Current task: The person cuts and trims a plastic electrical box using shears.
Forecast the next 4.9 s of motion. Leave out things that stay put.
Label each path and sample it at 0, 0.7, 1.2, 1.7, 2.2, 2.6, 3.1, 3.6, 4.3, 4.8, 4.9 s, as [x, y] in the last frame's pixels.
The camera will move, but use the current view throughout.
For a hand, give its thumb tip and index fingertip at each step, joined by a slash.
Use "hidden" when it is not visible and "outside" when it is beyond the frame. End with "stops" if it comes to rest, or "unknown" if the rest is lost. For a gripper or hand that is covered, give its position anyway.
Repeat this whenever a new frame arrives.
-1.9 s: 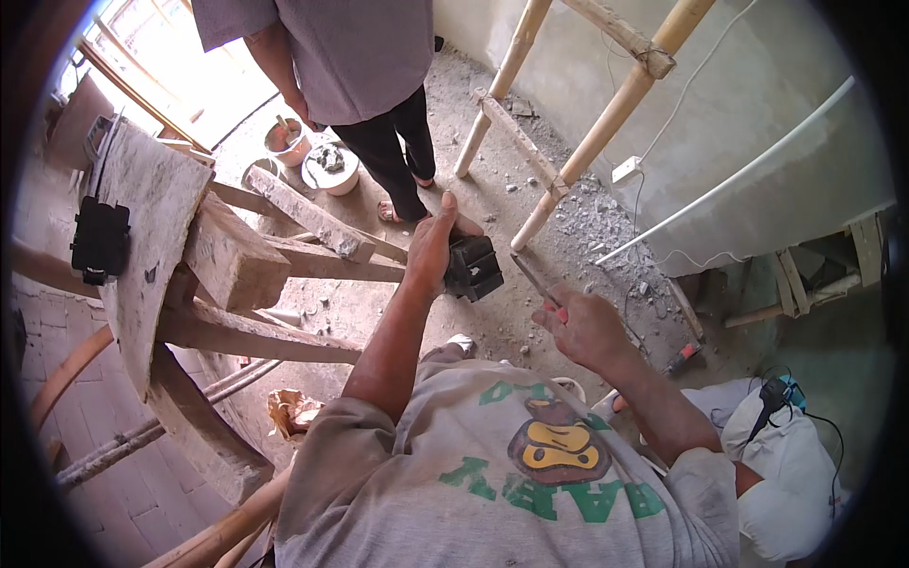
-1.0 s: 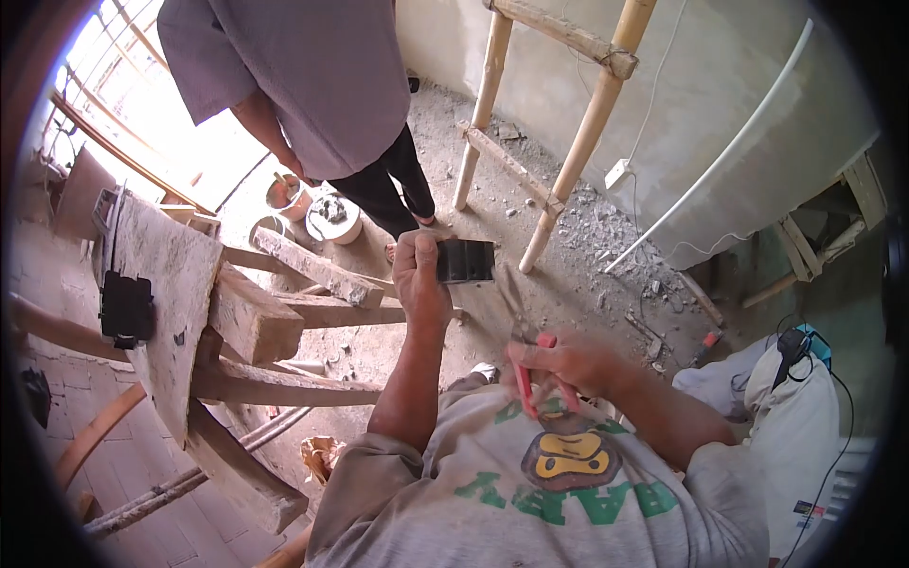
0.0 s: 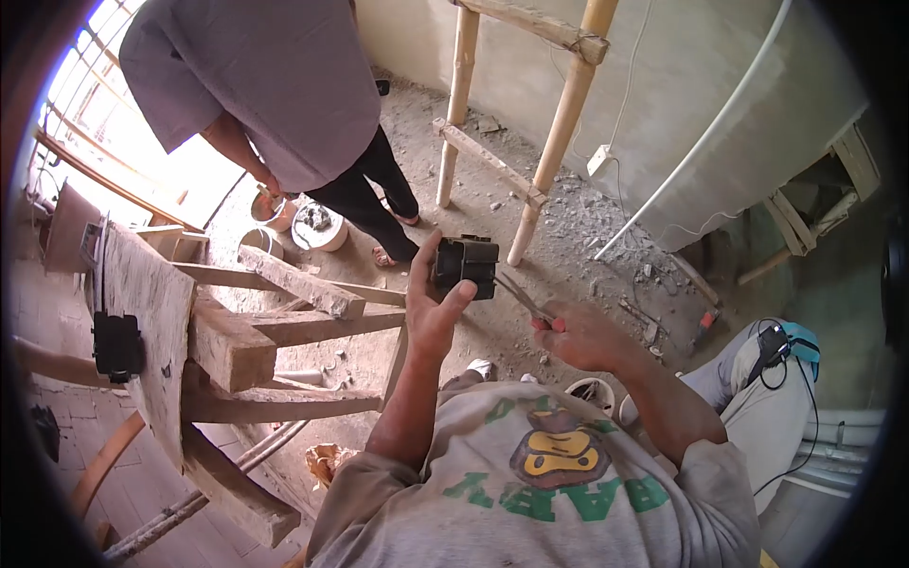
black plastic electrical box: [466, 267] [473, 279] [473, 287] [454, 288] [425, 280] [443, 286] [444, 285] [441, 275] [449, 285] stops
red-handled shears: [540, 314] [547, 316] [552, 320] [537, 328] [567, 295] [535, 355] [544, 361] [519, 342] [518, 339] [510, 342] [508, 341]
left hand: [474, 284]/[440, 234] [495, 292]/[447, 252] [502, 302]/[443, 257] [464, 302]/[427, 251] [413, 250]/[408, 238] [397, 259]/[422, 249] [399, 254]/[436, 245] [388, 248]/[423, 233] [407, 254]/[435, 246] [405, 265]/[431, 255] [403, 266]/[429, 256]
right hand: [537, 336]/[545, 328] [544, 335]/[559, 342] [542, 337]/[565, 353] [520, 343]/[546, 362] [554, 302]/[577, 315] [517, 380]/[526, 390] [524, 398]/[532, 401] [511, 372]/[521, 390] [510, 357]/[521, 394] [501, 357]/[504, 390] [499, 356]/[504, 389]

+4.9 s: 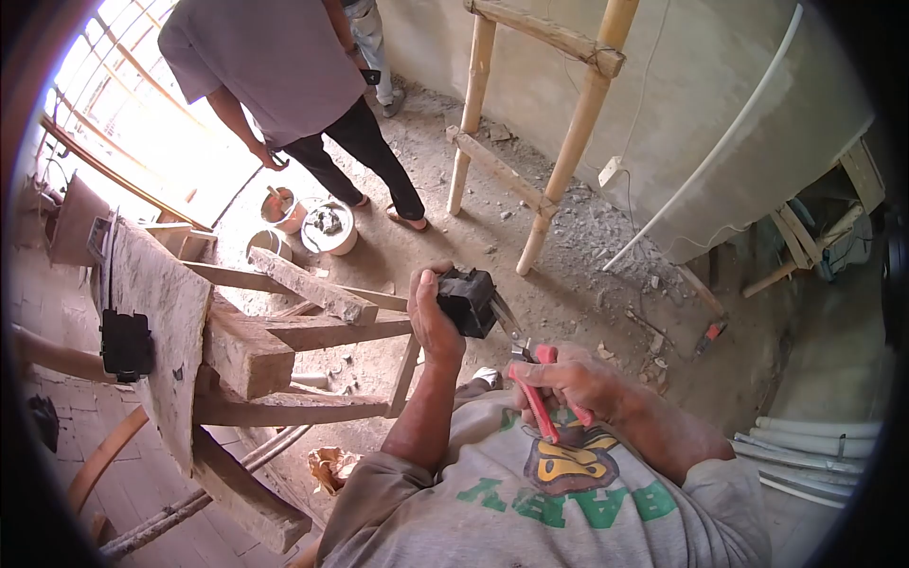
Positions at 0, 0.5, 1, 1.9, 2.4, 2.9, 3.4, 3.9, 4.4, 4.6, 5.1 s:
black plastic electrical box: [466, 301] [426, 308] [454, 299] [477, 309] [476, 317] [457, 297] [465, 301] [476, 309] [479, 316] [477, 320] [449, 298]
red-handled shears: [525, 352] [564, 360] [549, 359] [541, 345] [541, 352] [552, 351] [549, 329] [542, 344] [541, 349] [539, 357] [551, 349]
left hand: [423, 275]/[448, 266] [397, 268]/[428, 271] [415, 266]/[449, 266] [442, 267]/[469, 279] [448, 275]/[476, 290] [428, 257]/[455, 270] [434, 261]/[463, 270] [440, 269]/[469, 273] [448, 278]/[474, 286] [450, 278]/[475, 288] [418, 255]/[446, 268]
right hand: [518, 366]/[521, 399] [551, 366]/[548, 387] [530, 389]/[550, 406] [544, 371]/[558, 376] [531, 374]/[544, 383] [548, 374]/[561, 379] [554, 348]/[553, 332] [546, 365]/[550, 370] [535, 363]/[543, 375] [532, 370]/[540, 385] [532, 355]/[546, 376]

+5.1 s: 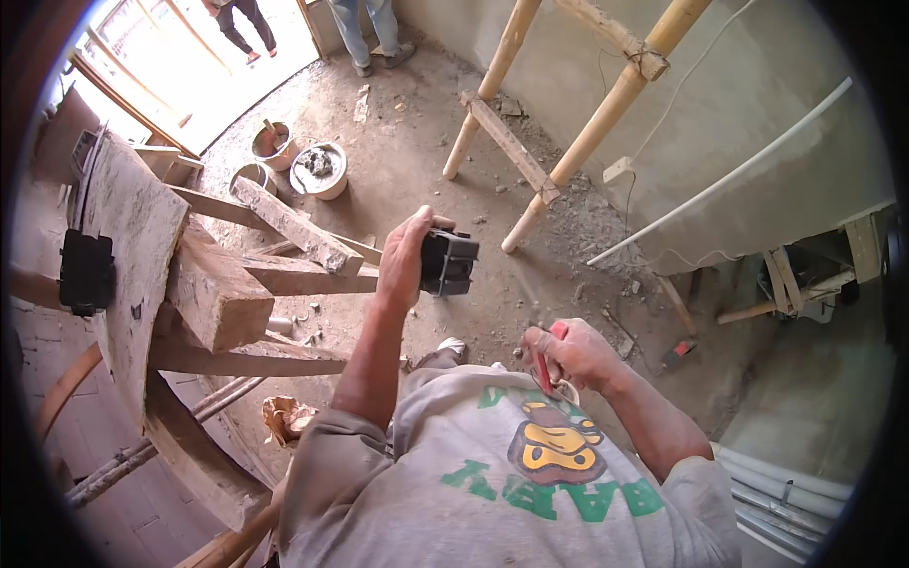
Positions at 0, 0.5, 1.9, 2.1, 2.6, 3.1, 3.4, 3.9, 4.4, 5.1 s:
black plastic electrical box: [449, 263] [465, 266] [478, 264] [471, 265] [463, 266] [459, 264] [462, 267] [482, 273] stops
red-handled shears: [545, 335] [558, 302] [529, 299] [526, 304] [554, 292] [539, 336] [550, 309] [548, 279] [545, 285] [532, 303]
left hand: [425, 210]/[451, 230] [431, 220]/[461, 233] [445, 225]/[460, 231] [432, 226]/[459, 234] [414, 226]/[453, 229] [408, 231]/[446, 227] [420, 237]/[444, 231] [451, 243]/[466, 242] [466, 245]/[470, 253] [475, 253]/[469, 254]
right hand: [526, 338]/[534, 362] [562, 318]/[569, 307] [524, 309]/[540, 307] [514, 315]/[531, 311] [536, 301]/[557, 312] [522, 370]/[531, 376] [548, 326]/[547, 311] [551, 300]/[569, 264] [548, 302]/[561, 271] [526, 305]/[545, 310]

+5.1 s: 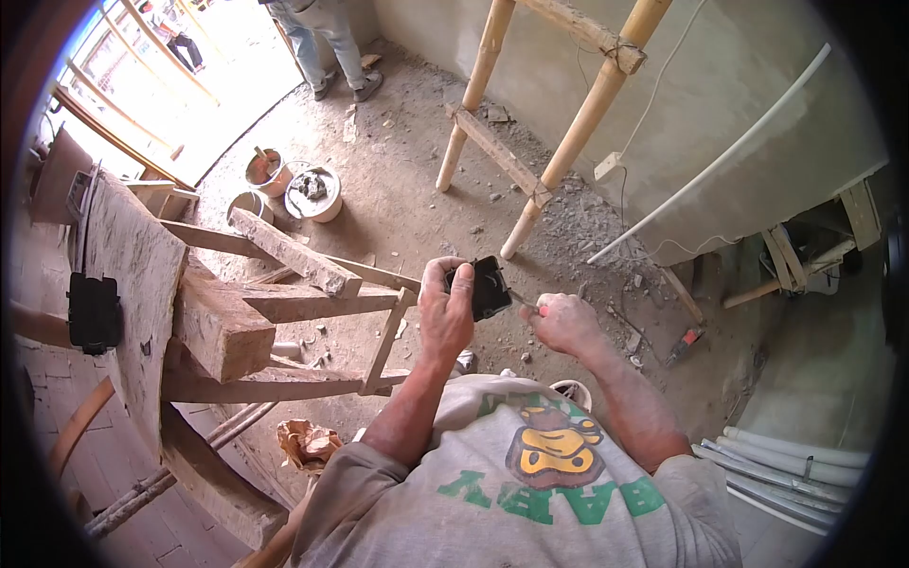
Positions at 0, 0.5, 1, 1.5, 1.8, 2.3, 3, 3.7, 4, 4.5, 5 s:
black plastic electrical box: [481, 288] [475, 279] [457, 284] [463, 293] [471, 299] [468, 294] [461, 300] [473, 285] [485, 292] [510, 234] [500, 288]
red-handled shears: [530, 310] [547, 301] [549, 293] [542, 312] [558, 303] [527, 304] [506, 330] [506, 344] [526, 352] [590, 336] [575, 371]
left hand: [467, 266]/[462, 268] [455, 255]/[454, 258] [422, 254]/[458, 253] [422, 263]/[446, 257] [444, 261]/[466, 264] [442, 258]/[468, 259] [451, 266]/[462, 260] [459, 256]/[468, 250] [482, 273]/[475, 246] [467, 194]/[493, 200] [475, 254]/[494, 264]
right hand: [524, 312]/[543, 315] [546, 305]/[557, 301] [532, 307]/[540, 307] [545, 323]/[549, 310] [567, 312]/[574, 295] [529, 312]/[541, 301] [500, 345]/[513, 341] [494, 361]/[501, 391] [517, 373]/[518, 396] [575, 360]/[577, 378] [562, 403]/[553, 388]

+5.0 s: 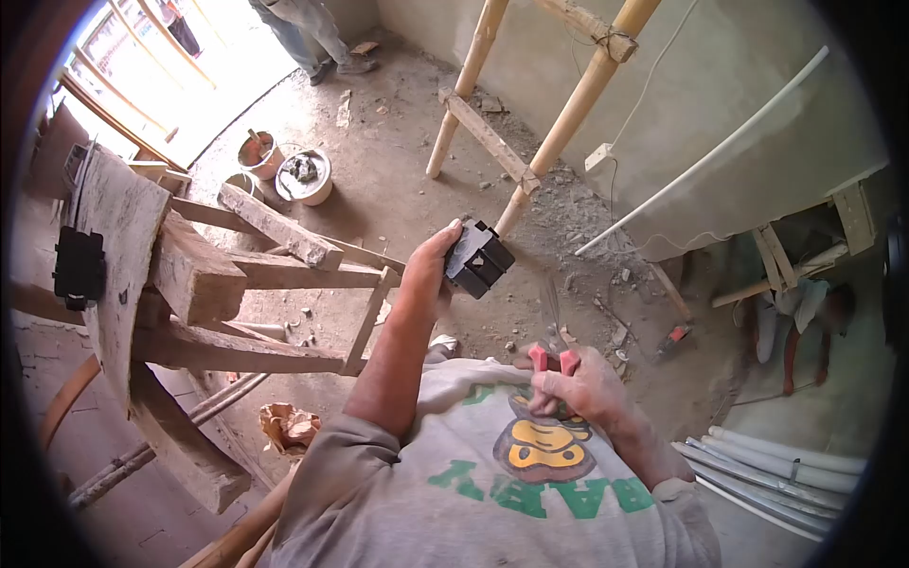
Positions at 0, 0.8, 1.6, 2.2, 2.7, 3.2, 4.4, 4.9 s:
black plastic electrical box: [479, 258] [490, 271] [489, 280] [451, 241] [459, 261] [470, 273] [481, 305] [462, 298]
red-handled shears: [554, 345] [529, 324] [527, 324] [533, 325] [522, 323] [529, 331] [531, 331] [520, 331]
left hand: [455, 223]/[473, 234] [464, 239]/[482, 248] [488, 244]/[485, 269] [470, 245]/[451, 222] [428, 234]/[453, 242] [447, 240]/[470, 256] [474, 264]/[482, 287] [451, 259]/[473, 269]
right hand: [540, 378]/[531, 363] [527, 349]/[529, 351] [517, 349]/[530, 344] [523, 341]/[538, 338] [504, 340]/[520, 349] [525, 359]/[522, 347] [538, 345]/[549, 340] [510, 347]/[521, 343]

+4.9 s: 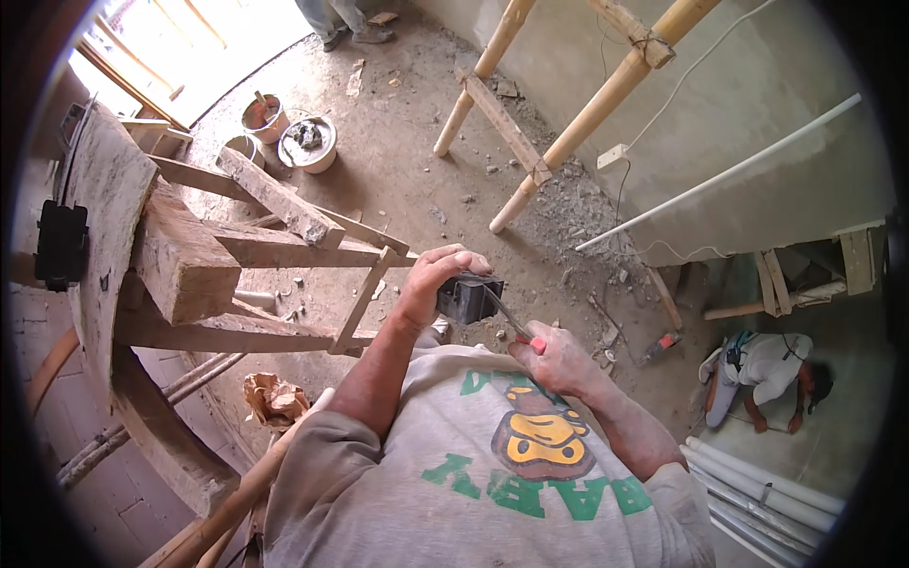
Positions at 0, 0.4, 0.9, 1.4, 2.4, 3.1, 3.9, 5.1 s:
black plastic electrical box: [470, 297] [424, 274] [444, 281] [460, 288] [471, 304] [431, 299] [460, 286] [452, 304]
red-handled shears: [524, 334] [566, 316] [546, 341] [515, 342] [524, 341] [563, 335] [521, 339] [511, 340]
left hand: [463, 255]/[483, 266] [425, 243]/[435, 250] [412, 240]/[443, 255] [440, 254]/[464, 263] [464, 274]/[481, 286] [446, 285]/[447, 287] [437, 247]/[460, 259] [447, 278]/[465, 287]
right hand: [513, 350]/[523, 346] [545, 325]/[562, 330] [527, 370]/[531, 363] [521, 370]/[521, 360] [517, 363]/[518, 363] [549, 349]/[558, 358] [517, 366]/[518, 346] [504, 358]/[514, 369]

